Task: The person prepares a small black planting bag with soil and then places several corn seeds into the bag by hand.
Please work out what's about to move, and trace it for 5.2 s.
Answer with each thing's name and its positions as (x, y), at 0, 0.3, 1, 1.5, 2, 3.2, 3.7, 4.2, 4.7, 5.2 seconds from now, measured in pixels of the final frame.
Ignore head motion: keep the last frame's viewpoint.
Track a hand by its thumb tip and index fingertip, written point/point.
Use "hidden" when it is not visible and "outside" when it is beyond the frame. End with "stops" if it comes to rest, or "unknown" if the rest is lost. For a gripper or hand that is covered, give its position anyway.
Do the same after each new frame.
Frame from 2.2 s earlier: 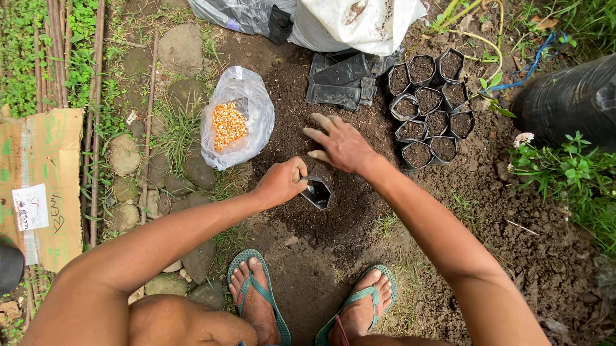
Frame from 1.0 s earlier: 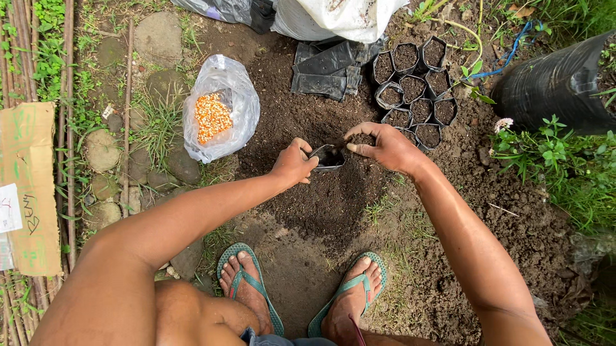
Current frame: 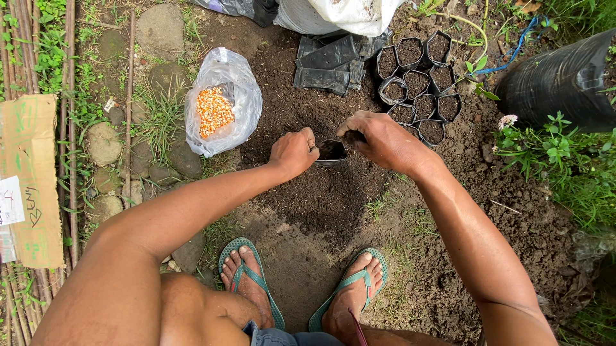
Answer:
right hand: (343, 142)/(343, 137) (339, 142)/(339, 139) (331, 150)/(333, 146) (328, 157)/(333, 149) (332, 149)/(335, 148) (325, 156)/(329, 149) (332, 149)/(329, 147) (330, 154)/(331, 148) (326, 151)/(326, 151) (331, 153)/(329, 149)

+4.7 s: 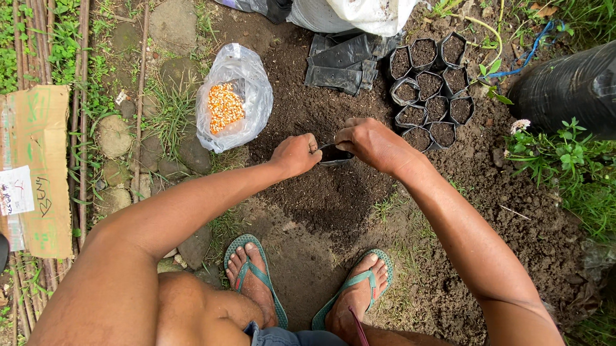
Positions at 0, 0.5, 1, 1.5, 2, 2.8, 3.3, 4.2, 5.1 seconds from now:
left hand: (318, 153)/(314, 154) (326, 155)/(321, 145) (327, 150)/(321, 147) (324, 148)/(316, 146) (326, 147)/(318, 147) (314, 145)/(310, 151) (314, 143)/(311, 138) (326, 155)/(322, 146) (323, 150)/(320, 143)
right hand: (338, 150)/(337, 151) (343, 152)/(341, 149) (340, 155)/(342, 148) (342, 156)/(338, 152) (336, 152)/(346, 151) (341, 175)/(344, 175) (355, 156)/(363, 142) (359, 151)/(357, 144) (350, 143)/(347, 135)

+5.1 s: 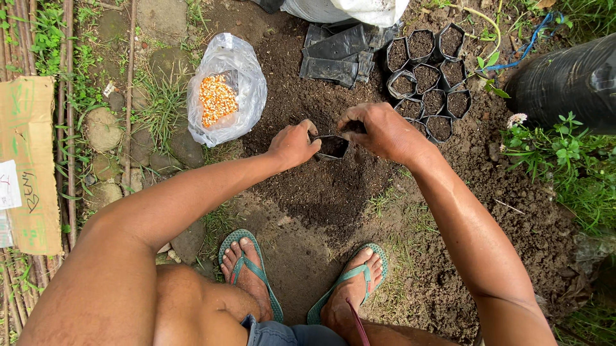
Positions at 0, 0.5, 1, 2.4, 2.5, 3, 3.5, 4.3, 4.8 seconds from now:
left hand: (318, 144)/(314, 136) (319, 142)/(315, 139) (318, 144)/(316, 139) (309, 139)/(301, 142) (310, 139)/(303, 142) (327, 152)/(315, 168) (325, 151)/(313, 160) (318, 152)/(302, 145) (318, 153)/(302, 144)
right hand: (344, 137)/(342, 129) (343, 140)/(339, 134) (346, 137)/(344, 136) (338, 180)/(352, 153) (328, 197)/(344, 167) (345, 177)/(341, 173) (353, 142)/(341, 134) (340, 144)/(345, 138) (330, 142)/(348, 142)

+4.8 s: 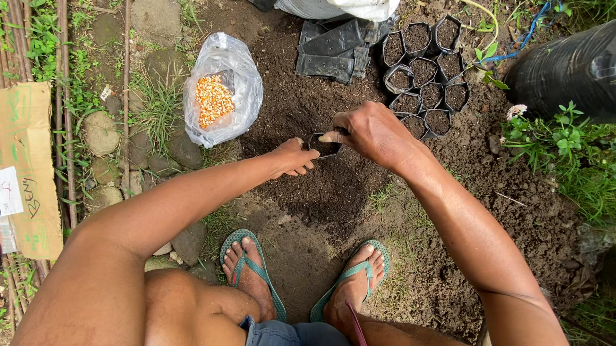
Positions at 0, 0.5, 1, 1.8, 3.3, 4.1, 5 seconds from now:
left hand: (316, 152)/(300, 143) (316, 153)/(302, 145) (316, 153)/(305, 142) (313, 145)/(306, 135) (323, 150)/(313, 141) stops
right hand: (326, 140)/(345, 141) (336, 138)/(331, 134) (330, 141)/(327, 138) (364, 121)/(355, 117) (356, 140)/(350, 132) (352, 142)/(344, 133) (338, 148)/(332, 143)

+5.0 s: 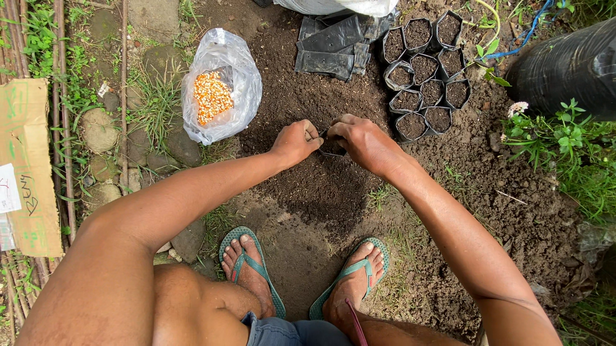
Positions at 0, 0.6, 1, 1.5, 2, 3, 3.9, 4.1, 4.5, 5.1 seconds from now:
left hand: (319, 141)/(316, 138) (317, 140)/(315, 136) (318, 140)/(316, 136) (317, 141)/(314, 137) (326, 147)/(317, 157) (318, 142)/(310, 139) stops
right hand: (337, 144)/(330, 139) (348, 150)/(330, 147) (346, 149)/(342, 149) (335, 193)/(330, 180) (347, 149)/(345, 146) (353, 138)/(344, 135) (341, 137)/(338, 134) (333, 133)/(332, 131) (358, 132)/(349, 124) (338, 178)/(337, 173)

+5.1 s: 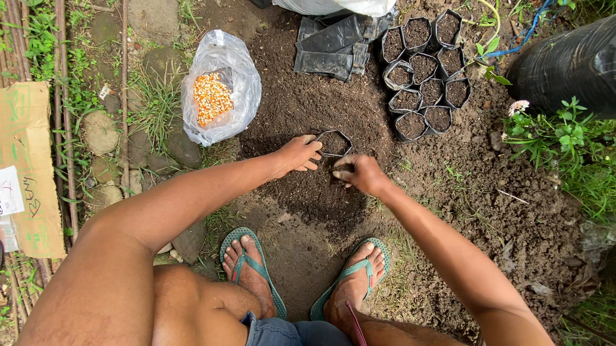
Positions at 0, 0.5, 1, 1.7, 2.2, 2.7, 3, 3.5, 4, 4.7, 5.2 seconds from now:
left hand: (321, 145)/(312, 138) (320, 143)/(313, 138) (315, 139)/(312, 138) (324, 155)/(313, 136) (319, 162)/(316, 135) (308, 153)/(306, 136) (307, 152)/(307, 139) (309, 152)/(311, 145) (317, 137)/(313, 145) (317, 146)/(315, 150) (317, 147)/(314, 151)
right hand: (338, 179)/(336, 174) (344, 145)/(339, 141) (340, 142)/(334, 138) (339, 143)/(333, 140) (341, 154)/(322, 146) (340, 173)/(339, 162) (329, 181)/(326, 172) (340, 150)/(335, 147) (342, 141)/(336, 136) (333, 164)/(334, 133) (329, 163)/(327, 134)

